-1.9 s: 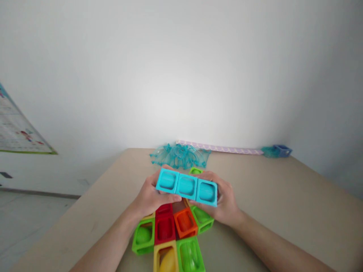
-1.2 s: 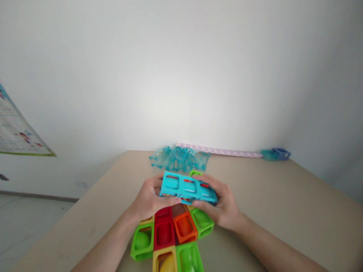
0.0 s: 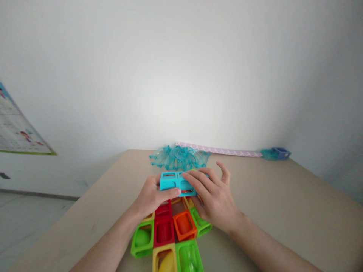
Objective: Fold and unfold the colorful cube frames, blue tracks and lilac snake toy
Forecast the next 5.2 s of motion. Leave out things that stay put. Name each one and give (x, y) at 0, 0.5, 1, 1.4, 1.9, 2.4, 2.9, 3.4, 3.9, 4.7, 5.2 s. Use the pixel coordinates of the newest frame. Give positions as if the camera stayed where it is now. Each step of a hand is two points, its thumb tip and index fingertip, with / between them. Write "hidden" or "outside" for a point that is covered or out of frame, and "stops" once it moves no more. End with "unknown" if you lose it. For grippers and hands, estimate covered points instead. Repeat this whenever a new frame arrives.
blue three-cube row: (187, 184) (210, 174) (257, 182) (261, 184) stops
orange cube frame: hidden hidden (208, 182) (208, 182) (204, 183) (204, 185) (205, 187) (205, 187) (206, 186) (204, 194) (204, 195)
green cube frame: (195, 172) (195, 172) (195, 172) (195, 172) (195, 172) (194, 180) (195, 181) (195, 182) stops
red cube frame: hidden (206, 199) (206, 199) (206, 199) (206, 199) (203, 204) (206, 211) (206, 211) (207, 213) (209, 213) (210, 214)
yellow cube frame: hidden hidden (175, 195) (175, 195) (172, 195) (170, 192) (166, 190) (166, 190) (158, 190) hidden hidden
left hand: (181, 191)/(179, 187) (181, 191)/(187, 181) (179, 189)/(185, 189) (174, 179)/(177, 186) (182, 203)/(189, 192) (178, 196)/(185, 185) (170, 181)/(171, 180) (166, 177)/(160, 190) (159, 177)/(155, 188) (176, 197)/(185, 189) (175, 197)/(184, 189)
right hand: (193, 192)/(182, 175) (202, 178)/(198, 166) (240, 179)/(237, 169) (229, 177)/(223, 168) (200, 180)/(196, 176) (202, 184)/(199, 182) (202, 185)/(203, 185) (201, 185)/(202, 186) (199, 181)/(204, 186) (205, 180)/(196, 173) (204, 181)/(192, 175)

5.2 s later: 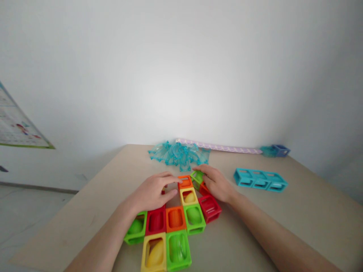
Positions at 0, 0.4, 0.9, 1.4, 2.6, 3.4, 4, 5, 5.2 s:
orange cube frame: (185, 182) (181, 182) (174, 191) (172, 188) (172, 188) (177, 182) (181, 182) (177, 182) (177, 183)
orange cube frame: (204, 189) (208, 195) (209, 203) hidden hidden hidden hidden hidden hidden
green cube frame: (197, 178) (202, 182) (197, 192) (198, 198) stops
red cube frame: (210, 208) (212, 214) (214, 223) (213, 227) stops
yellow cube frame: hidden hidden hidden (156, 185) (147, 185) hidden hidden hidden hidden
left hand: (176, 191)/(184, 183) (176, 187)/(177, 186) (174, 181)/(172, 189) (161, 169)/(160, 178) (151, 172)/(146, 183) (174, 187)/(178, 183) (174, 187)/(181, 180) (174, 190)/(175, 186) (174, 190)/(174, 186)
right hand: (204, 176)/(192, 170) (210, 179)/(201, 173) (201, 181)/(193, 181) (188, 208)/(180, 188) (187, 209)/(191, 200) (186, 206)/(192, 200) (190, 205)/(195, 203) stops

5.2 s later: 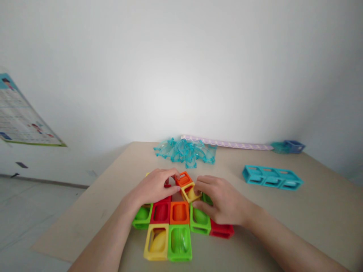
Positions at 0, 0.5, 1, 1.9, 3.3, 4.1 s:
orange cube frame: (183, 180) (177, 180) (175, 165) (179, 167) (176, 181) (175, 181)
orange cube frame: (180, 213) (180, 213) (180, 213) (206, 174) (195, 180) (194, 180)
left hand: (180, 187)/(180, 183) (176, 183)/(173, 183) (171, 167)/(169, 171) (174, 173)/(170, 156) (179, 187)/(184, 168) (180, 188)/(184, 169)
right hand: (197, 202)/(201, 200) (197, 201)/(201, 202) (181, 217)/(185, 213) (202, 171)/(201, 178) (189, 188)/(186, 176) (190, 187)/(186, 178)

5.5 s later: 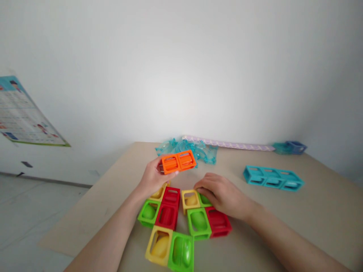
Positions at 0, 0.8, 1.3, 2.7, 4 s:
green cube frame: (205, 199) (201, 195) (198, 193) (194, 197) (197, 199)
green cube frame: (199, 223) (194, 220) (190, 218) (179, 216) (177, 216)
yellow cube frame: (191, 200) (185, 197) (182, 195) stops
red cube frame: (219, 222) (212, 216) (208, 214) (198, 221) (197, 222)
right hand: (199, 188)/(195, 193) (216, 187)/(211, 187) (214, 198)/(211, 189) (209, 216)/(204, 198) (215, 205)/(202, 200)

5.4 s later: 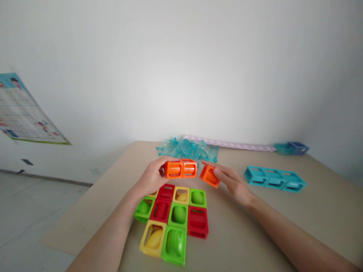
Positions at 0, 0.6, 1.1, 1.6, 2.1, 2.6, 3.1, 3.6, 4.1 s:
orange cube frame: (174, 169) (175, 174) (175, 174) (175, 174) (174, 174) (171, 177) stops
orange cube frame: (189, 169) (191, 177) (192, 177) (194, 177) (193, 175) (189, 178) stops
left hand: (175, 175)/(178, 162) (177, 179)/(180, 167) (178, 180)/(178, 167) (178, 182)/(178, 167) (179, 186)/(180, 167) (180, 188)/(183, 169) (181, 187)/(185, 166) (181, 189)/(183, 168) (181, 189)/(183, 169)
right hand: (214, 168)/(203, 162) (210, 173)/(203, 162) (202, 190)/(200, 169) (202, 191)/(201, 170) (200, 186)/(204, 163) (196, 190)/(202, 169) (200, 182)/(205, 161) (198, 189)/(204, 164) (198, 191)/(196, 172)

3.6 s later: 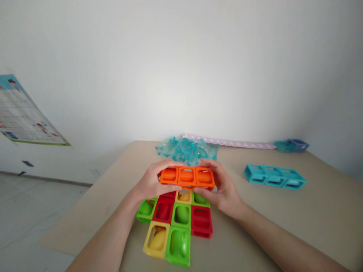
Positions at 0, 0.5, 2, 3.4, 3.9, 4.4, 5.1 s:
blue three-cube row: (275, 177) (275, 177) (275, 177) (280, 183) stops
orange cube frame: (170, 176) (169, 177) (266, 207) (277, 209) stops
orange cube frame: (187, 177) (187, 178) (295, 216) hidden hidden (306, 217) (306, 217)
orange cube frame: (205, 178) (205, 181) (324, 225) hidden hidden (338, 224) (338, 224)
left hand: (179, 188)/(181, 167) (179, 188)/(182, 168) (177, 180)/(181, 178) (177, 181)/(181, 179) (178, 180)/(181, 179) (160, 160)/(165, 160) (166, 164)/(170, 163)
right hand: (197, 188)/(203, 163) (196, 190)/(194, 171) (309, 224)/(294, 202) (280, 199)/(270, 177) (280, 196)/(272, 172) (206, 215)/(195, 197) (192, 207)/(183, 189)

